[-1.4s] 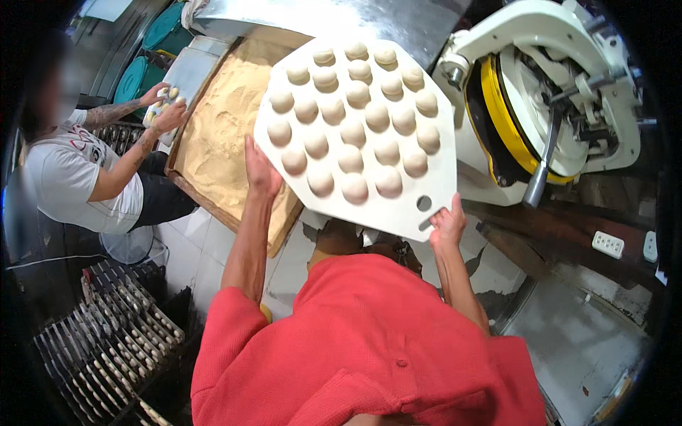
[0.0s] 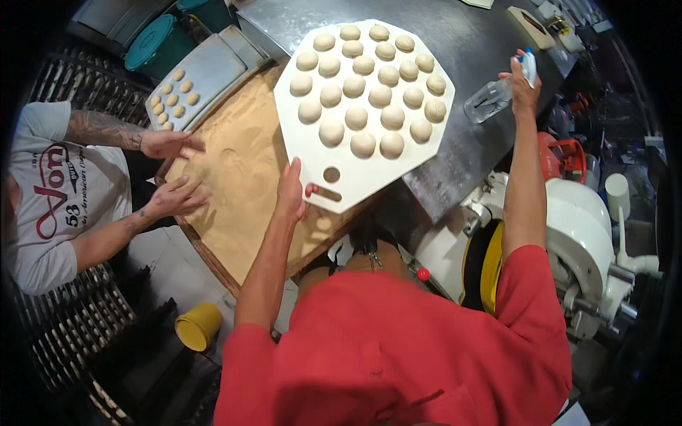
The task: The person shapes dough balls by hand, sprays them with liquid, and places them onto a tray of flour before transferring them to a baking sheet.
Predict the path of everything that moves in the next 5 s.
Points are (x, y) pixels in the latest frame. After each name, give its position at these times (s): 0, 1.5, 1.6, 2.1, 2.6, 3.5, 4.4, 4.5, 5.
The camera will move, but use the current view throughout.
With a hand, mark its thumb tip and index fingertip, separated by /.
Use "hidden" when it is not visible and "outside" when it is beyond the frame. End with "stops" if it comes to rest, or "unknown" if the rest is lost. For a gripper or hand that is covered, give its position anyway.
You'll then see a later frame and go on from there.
white octagonal plastic dough plate: (364, 112) (355, 112) (355, 112) (355, 112) (355, 112) (355, 112) (361, 107) (357, 109) (340, 119)
clear spray bottle: (496, 96) (385, 115) (378, 129) (423, 213) (447, 195) (408, 86) (495, 78) stops
left hand: (295, 158)/(306, 158) (252, 259)/(259, 258) (250, 260)/(257, 258) (260, 256)/(266, 255) (275, 246)/(282, 243) (275, 250)/(280, 247) (301, 193)/(312, 190) (300, 189)/(310, 189) (287, 202)/(297, 203)
right hand: (511, 57)/(514, 52) (320, 76)/(333, 88) (304, 98)/(324, 108) (359, 176)/(374, 176) (406, 146)/(416, 151) (365, 45)/(370, 55) (520, 43)/(522, 43) (512, 51)/(521, 53) (306, 242)/(280, 220)

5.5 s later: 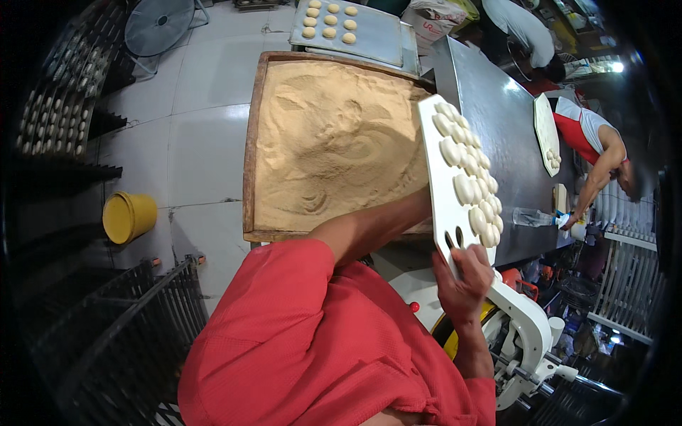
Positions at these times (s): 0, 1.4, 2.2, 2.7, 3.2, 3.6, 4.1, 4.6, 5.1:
white octagonal plastic dough plate: (460, 181) (574, 186) (497, 168) stops
dough ball: hidden hidden (359, 133) (359, 133) (359, 133) (367, 128) (365, 133) (365, 139) (358, 76)
dough ball: hidden hidden (388, 149) (388, 149) (370, 141) (372, 141) (390, 145) (380, 141) (382, 130)
dough ball: hidden (407, 204) (373, 213) stops
left hand: (450, 145)/(479, 156) (441, 113)/(430, 97) (245, 261)/(237, 256) (218, 239)/(210, 233) (166, 121)/(166, 112) (352, 121)/(367, 118) (375, 127)/(382, 125) (369, 126)/(379, 125) (364, 65)/(373, 63)
right hand: (442, 256)/(452, 256) (603, 221)/(609, 220) (372, 222)/(376, 209) (364, 189)/(372, 180) (363, 145)/(372, 143) (360, 146)/(374, 141) (386, 148)/(392, 148) (379, 140)/(388, 144) (379, 124)/(388, 132)

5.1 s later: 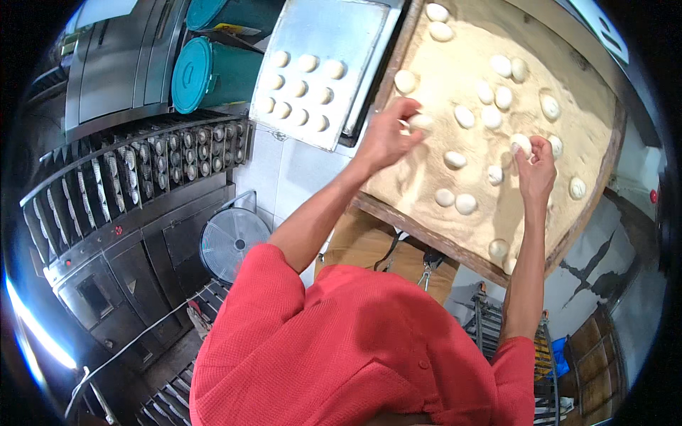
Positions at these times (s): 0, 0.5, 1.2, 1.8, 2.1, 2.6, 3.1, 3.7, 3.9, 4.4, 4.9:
dough ball: (420, 125) (325, 43) stops
dough ball: (520, 145) (341, 45) (346, 45) stops
dough ball: (437, 12) (437, 12) (434, 7) (435, 45) (436, 46) (350, 23) (329, 14) (338, 12) stops
dough ball: (440, 32) (440, 32) (436, 41) (463, 50) (459, 51) (405, 26) (356, 16) (365, 16) stops
dough ball: (501, 66) (501, 66) (501, 66) hidden hidden hidden hidden (501, 64) (499, 69) (489, 49) (489, 47)
dough ball: (519, 70) (519, 70) (519, 70) hidden hidden hidden hidden (498, 41) (514, 60) (524, 58) (523, 47)
left hand: (420, 130)/(413, 107) (314, 38)/(314, 33) (428, 21)/(439, 10) (436, 29)/(442, 16) (427, 45)/(429, 33) (346, 25)/(345, 17) (322, 9)/(320, 3) (491, 66)/(498, 57) (490, 68)/(503, 61) (491, 47)/(494, 35) (492, 40)/(491, 27)
right hand: (514, 147)/(525, 138) (335, 43)/(344, 36) (437, 46)/(434, 33) (475, 45)/(476, 36) (460, 48)/(464, 40) (394, 22)/(401, 14) (352, 11)/(360, 3) (510, 65)/(516, 55) (521, 84)/(519, 71) (534, 76)/(534, 67) (536, 66)/(546, 62)

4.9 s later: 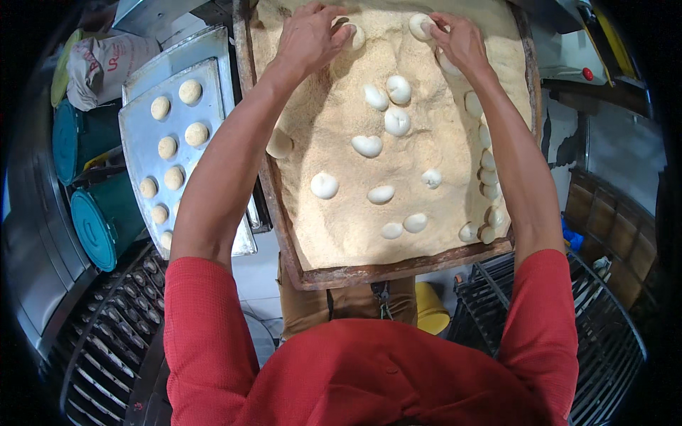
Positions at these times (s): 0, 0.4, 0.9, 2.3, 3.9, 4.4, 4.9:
metal baking sheet: (181, 158) (181, 158) (181, 158) (181, 158) (171, 247) (426, 382) outside
dough ball: (167, 147) (167, 147) (167, 147) (167, 147) (151, 228) (472, 382) outside
dough ball: (196, 134) (196, 134) (196, 134) (196, 134) (189, 224) (480, 381) outside
dough ball: (160, 108) (160, 108) (160, 108) (160, 108) (116, 214) (505, 403) outside
dough ball: (190, 91) (190, 91) (190, 91) (190, 91) (162, 184) (512, 384) outside
dough ball: (353, 37) (352, 45) (333, 60) (117, 179) (105, 256) outside outside
dough ball: (421, 27) (408, 40) (408, 40) (79, 185) (83, 264) outside outside
dough ball: hidden (450, 24) (429, 70) hidden hidden hidden hidden
left hand: (354, 28)/(345, 10) (352, 50)/(340, 33) (333, 72)/(328, 55) (123, 175)/(124, 167) (126, 312)/(129, 301) (352, 410)/(359, 396) outside
right hand: (422, 26)/(430, 13) (440, 20)/(438, 9) (427, 72)/(423, 58) (116, 147)/(119, 133) (248, 331)/(248, 326) outside outside

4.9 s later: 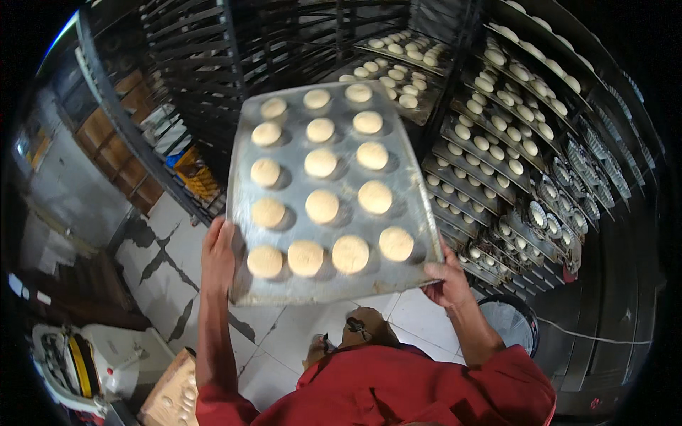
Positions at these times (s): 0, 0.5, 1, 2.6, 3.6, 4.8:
metal baking sheet: (325, 186) (367, 103) (349, 77) hidden hidden hidden
dough ball: (321, 130) (385, 69) (370, 52) hidden hidden hidden
dough ball: (368, 122) (417, 81) (400, 62) hidden hidden hidden
dough ball: (317, 99) (391, 53) (373, 39) hidden hidden hidden
dough ball: (358, 93) (418, 63) (398, 48) hidden hidden hidden
dough ball: (266, 134) (351, 55) (341, 41) hidden hidden hidden
dough ball: (273, 108) (363, 46) (351, 35) hidden hidden hidden
left hand: (229, 222)/(237, 225) (292, 92)/(289, 94) (292, 65)/(290, 70) outside outside outside
right hand: (426, 269)/(421, 225) (424, 168)/(424, 145) (387, 107)/(384, 98) (248, 369)/(242, 365) outside outside

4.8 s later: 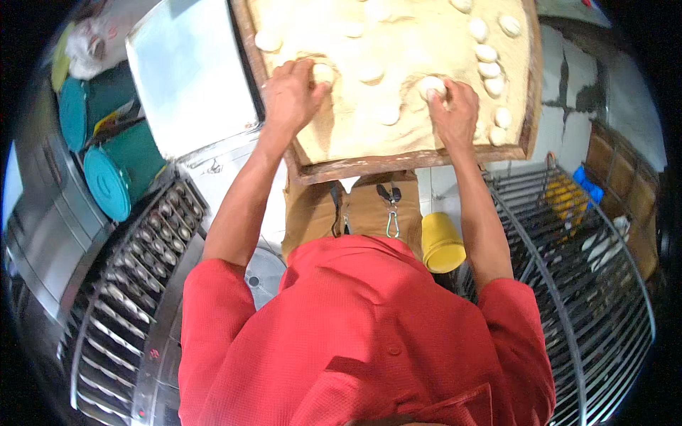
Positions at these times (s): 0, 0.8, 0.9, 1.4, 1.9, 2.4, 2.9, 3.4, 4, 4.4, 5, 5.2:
dough ball: (321, 75) (258, 121) (206, 136) (170, 139) (175, 133) stops
dough ball: (430, 88) (397, 91) (310, 99) (189, 128) (197, 120) (197, 120) (197, 120) (197, 120) (197, 120) (197, 120) (185, 128) (181, 132)
dough ball: (371, 75) (371, 75) (371, 75) (371, 75) (371, 75) (384, 94) (375, 79) (375, 78) (375, 82) (351, 110) (211, 114) (211, 113)
dough ball: (434, 60) (434, 60) (434, 60) (434, 60) (434, 60) (428, 79) (426, 64) (429, 84) (430, 83) (409, 89) (210, 113) (208, 114)
left hand: (320, 85)/(308, 67) (254, 130)/(246, 115) (206, 143)/(199, 132) (163, 142)/(162, 134) (269, 115)/(265, 100) (382, 104)/(388, 88) (371, 101)/(384, 87) (370, 95)/(378, 67) (375, 96)/(373, 69) (331, 120)/(326, 100) (192, 129)/(186, 112) (189, 139)/(180, 117)
right hand: (434, 96)/(445, 83) (379, 93)/(390, 81) (296, 106)/(301, 89) (181, 133)/(184, 122) (352, 92)/(354, 73) (426, 90)/(430, 72) (433, 82)/(434, 62) (435, 95)/(432, 75) (429, 88)/(434, 72) (399, 96)/(408, 77) (210, 116)/(205, 100) (213, 120)/(205, 98)

